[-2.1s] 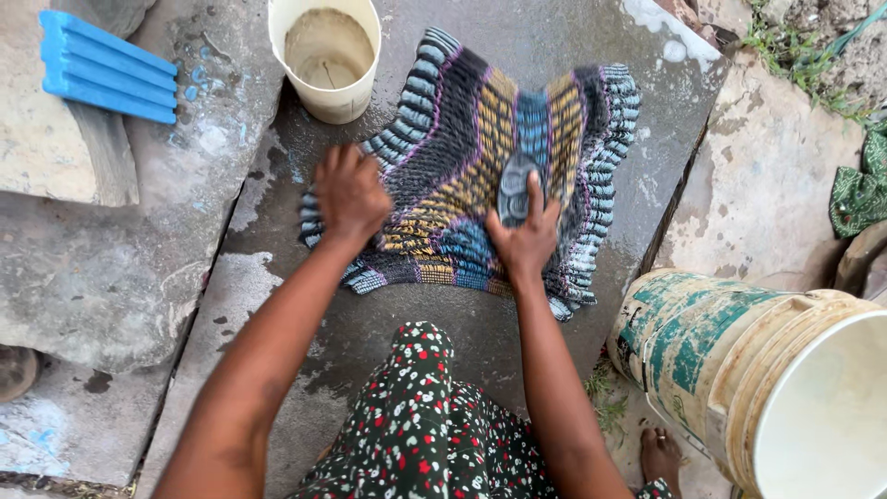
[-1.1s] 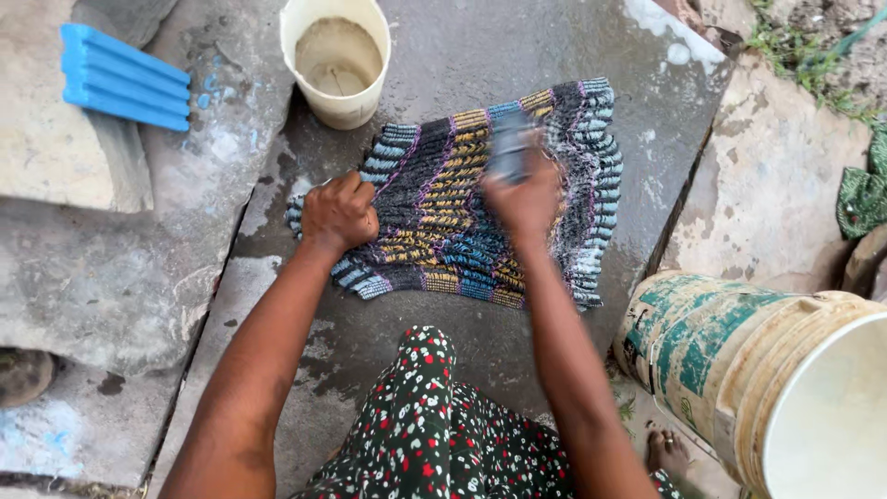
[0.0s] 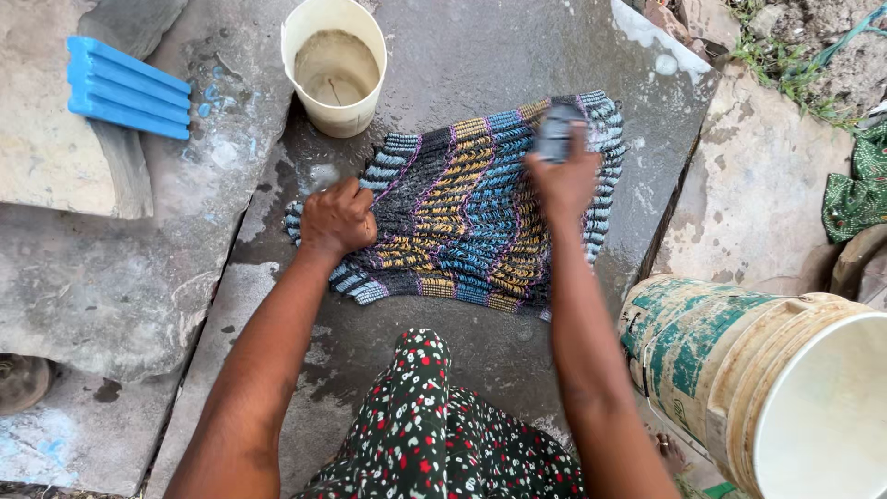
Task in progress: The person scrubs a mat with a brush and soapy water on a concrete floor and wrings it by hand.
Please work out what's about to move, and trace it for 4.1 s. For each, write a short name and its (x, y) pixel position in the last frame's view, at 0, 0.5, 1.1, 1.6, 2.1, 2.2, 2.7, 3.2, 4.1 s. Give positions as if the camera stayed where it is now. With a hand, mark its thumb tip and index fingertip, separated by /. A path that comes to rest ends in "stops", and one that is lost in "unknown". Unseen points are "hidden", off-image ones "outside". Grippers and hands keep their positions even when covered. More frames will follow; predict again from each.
striped multicolored woven mat: (474, 208) (479, 207) (477, 211) (473, 211) (480, 219) (476, 221) (463, 229) (461, 227) (488, 118)
gray-blue oval scrub brush: (560, 134) (585, 137) (577, 162) (580, 152) (596, 211) (586, 204) (608, 167) (516, 174) (528, 187)
left hand: (354, 205)/(359, 206) (356, 204)/(360, 203) (356, 205)/(358, 207) (360, 206)/(359, 201) (444, 195)/(464, 151) (415, 197)/(427, 177) (370, 216)/(368, 215) (365, 213)/(364, 215) (470, 65)/(477, 48)
right hand: (522, 163)/(565, 141) (553, 163)/(601, 131) (540, 183)/(583, 154) (542, 171)/(583, 165) (569, 222)/(613, 209) (559, 214)/(597, 198) (576, 187)/(612, 174) (504, 210)/(528, 182) (497, 213)/(549, 180)

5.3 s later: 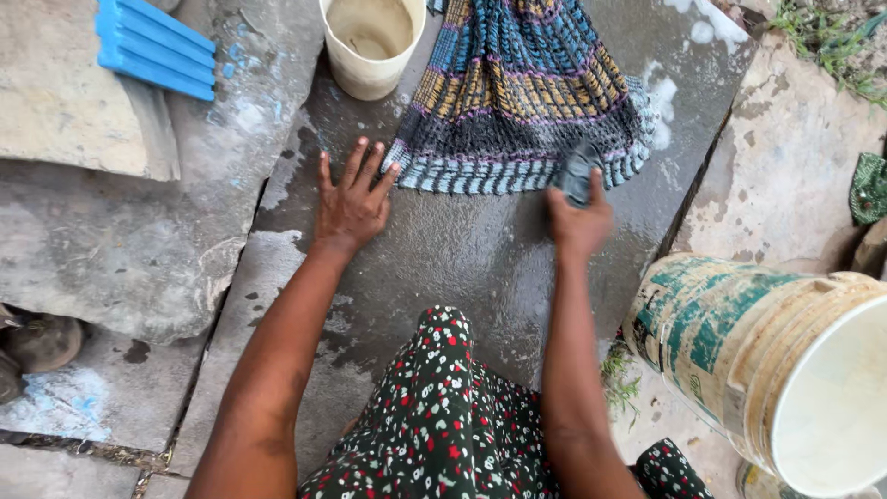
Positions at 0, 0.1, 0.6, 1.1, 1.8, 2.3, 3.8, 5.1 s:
striped multicolored woven mat: (516, 76) (516, 76) (516, 76) (516, 76) (516, 76) (513, 106) (489, 116) (475, 103)
gray-blue oval scrub brush: (578, 176) (503, 176) (564, 174) (589, 176) (590, 165) (505, 192) (596, 146) (545, 93)
left hand: (382, 196)/(395, 168) (382, 197)/(394, 167) (381, 194)/(392, 166) (384, 193)/(395, 163) (505, 200)/(524, 186) (469, 210)/(474, 205) (424, 225)/(415, 224) (427, 210)/(413, 214)
right hand: (545, 189)/(578, 172) (473, 205)/(509, 188) (526, 195)/(561, 189) (554, 190)/(598, 170) (564, 183)/(608, 155) (488, 223)/(528, 182) (573, 179)/(602, 140) (527, 132)/(568, 85)

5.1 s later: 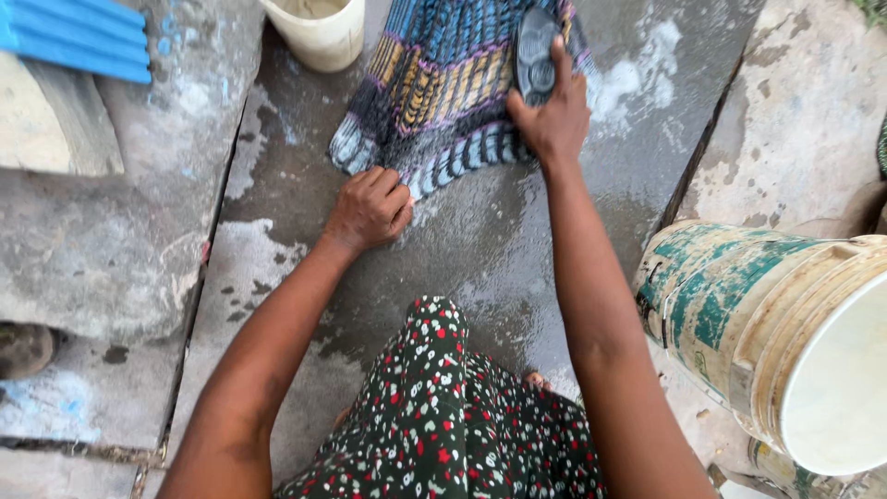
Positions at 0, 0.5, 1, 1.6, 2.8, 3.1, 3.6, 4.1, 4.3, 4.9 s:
striped multicolored woven mat: (457, 72) (534, 105) (538, 113) (539, 116) (537, 117) (542, 123) (526, 124) (512, 148) (523, 143) (523, 143)
gray-blue oval scrub brush: (536, 54) (673, 154) (553, 149) (558, 149) (595, 185) (471, 159) (623, 156) (596, 207) (440, 197) (470, 160)
left hand: (411, 193)/(396, 198) (427, 180)/(420, 128) (419, 197)/(397, 131) (417, 199)/(396, 132) (415, 190)/(395, 127) (416, 192)/(397, 128) (420, 77)/(396, 51) (375, 192)/(395, 144) (380, 192)/(385, 139) (379, 202)/(381, 143)
right hand: (519, 100)/(562, 44) (639, 169)/(697, 148) (528, 168)/(554, 169) (535, 179)/(556, 172) (571, 207)/(603, 186) (456, 195)/(488, 173) (593, 183)/(642, 152) (562, 228)/(606, 199) (433, 237)/(462, 197) (460, 195)/(504, 169)

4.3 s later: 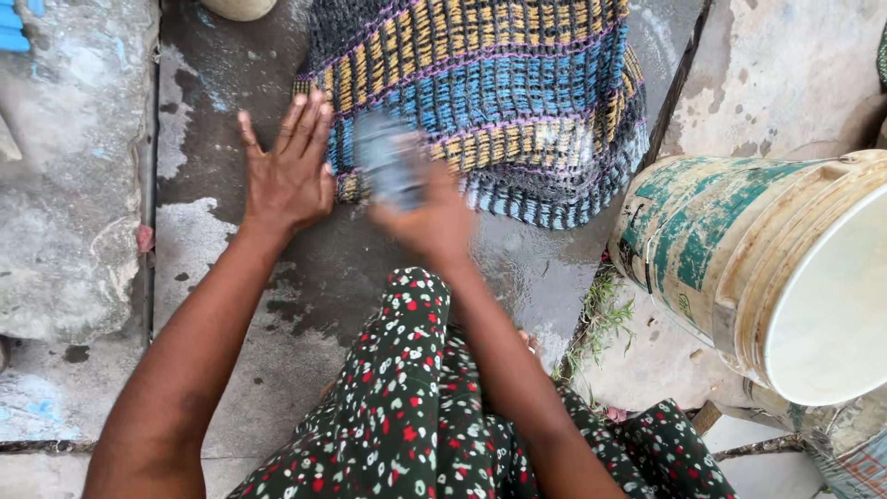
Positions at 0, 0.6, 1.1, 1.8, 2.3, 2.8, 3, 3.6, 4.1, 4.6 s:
striped multicolored woven mat: (478, 94) (473, 95) (455, 86) (456, 83) (453, 89) (480, 104) (478, 110) (452, 98) (447, 109) (445, 105)
gray-blue oval scrub brush: (389, 162) (419, 118) (515, 81) (408, 121) (538, 84) (576, 128) (576, 129) (540, 113) (630, 27) (545, 22)
left hand: (326, 164)/(321, 105) (326, 175)/(316, 110) (320, 173)/(311, 108) (323, 175)/(313, 112) (329, 131)/(300, 74) (419, 88)/(417, 75) (404, 83)/(408, 49) (368, 158)/(323, 95) (358, 168)/(298, 86) (357, 168)/(299, 90)
right hand: (387, 206)/(414, 160) (413, 158)/(457, 124) (470, 121)/(522, 103) (411, 157)/(442, 91) (516, 120)/(563, 70) (544, 153)/(603, 118) (545, 154)/(605, 119) (501, 137)/(547, 121) (588, 61)/(650, 13) (519, 62)/(563, 28)

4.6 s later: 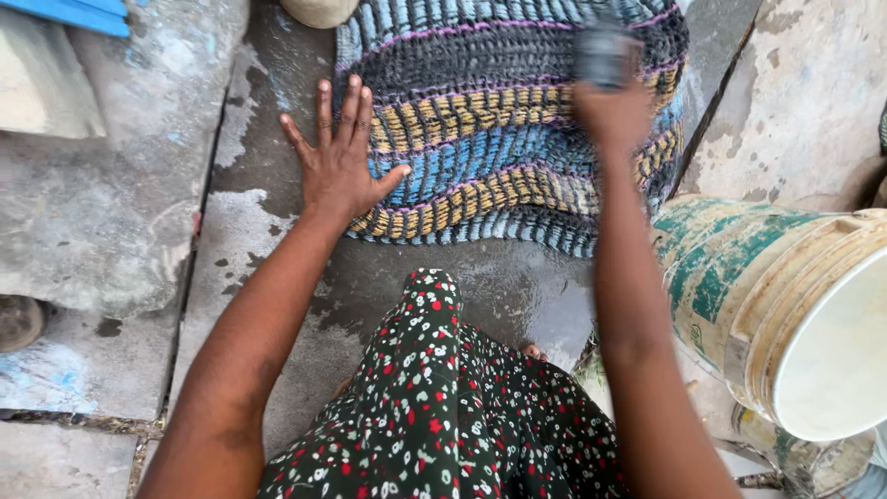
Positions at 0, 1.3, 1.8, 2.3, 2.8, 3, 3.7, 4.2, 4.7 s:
striped multicolored woven mat: (502, 122) (510, 122) (494, 156) (497, 156) (499, 155) (503, 150) (500, 158) (504, 147) (484, 146)
gray-blue oval scrub brush: (603, 55) (587, 37) (564, 149) (631, 109) (573, 92) (582, 78) (638, 86) (387, 101) (479, 62)
left hand: (406, 171)/(363, 90) (403, 164)/(367, 98) (370, 150)/(375, 112) (371, 147)/(372, 101) (370, 147)/(373, 102) (369, 148)/(375, 104) (492, 120)/(527, 101) (369, 126)/(370, 123) (352, 126)/(359, 127)
right hand: (574, 90)/(617, 63) (553, 79)/(605, 32) (525, 173)/(575, 141) (589, 120)/(644, 97) (543, 121)/(592, 89) (540, 113)/(586, 102) (607, 115)/(657, 83) (409, 144)/(439, 84) (466, 105)/(498, 82)

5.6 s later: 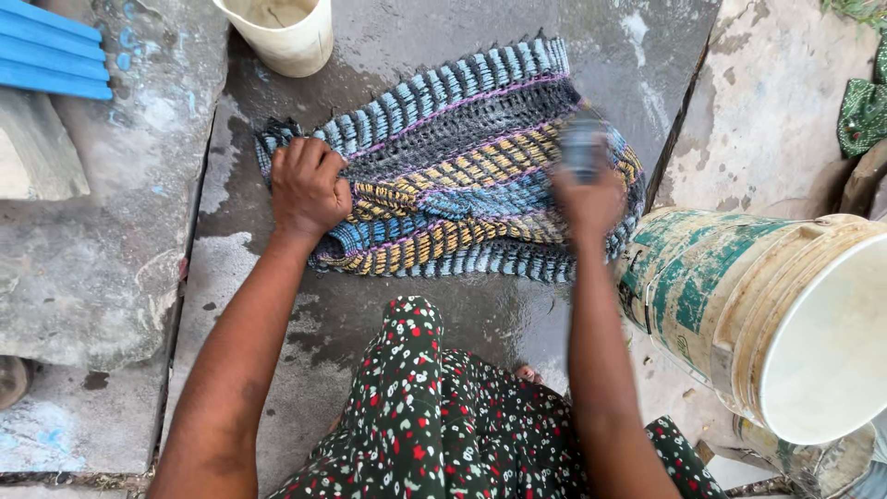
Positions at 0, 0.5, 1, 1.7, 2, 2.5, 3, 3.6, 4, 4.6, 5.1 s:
striped multicolored woven mat: (464, 173) (465, 175) (471, 178) (464, 181) (455, 176) (422, 146) (412, 148) (421, 148) stops
gray-blue oval scrub brush: (583, 147) (470, 161) (379, 165) (473, 161) (594, 172) (517, 98) (578, 124) (542, 175) (609, 187) (626, 168) (609, 116)
left hand: (333, 173)/(336, 168) (335, 173)/(336, 168) (336, 175)/(335, 172) (337, 169)/(337, 167) (450, 229)/(468, 209) (406, 187)/(403, 135) (396, 185)/(397, 131) (394, 182)/(399, 129) (393, 180)/(399, 128) (410, 210)/(392, 191) (411, 201)/(378, 200)
right hand: (551, 172)/(585, 156) (463, 193)/(482, 172) (389, 210)/(419, 164) (470, 195)/(504, 165) (559, 188)/(616, 166) (489, 122)/(534, 85) (537, 150)/(574, 145) (509, 210)/(545, 190) (570, 205)/(614, 176) (586, 180)/(631, 165) (578, 140)/(615, 112)

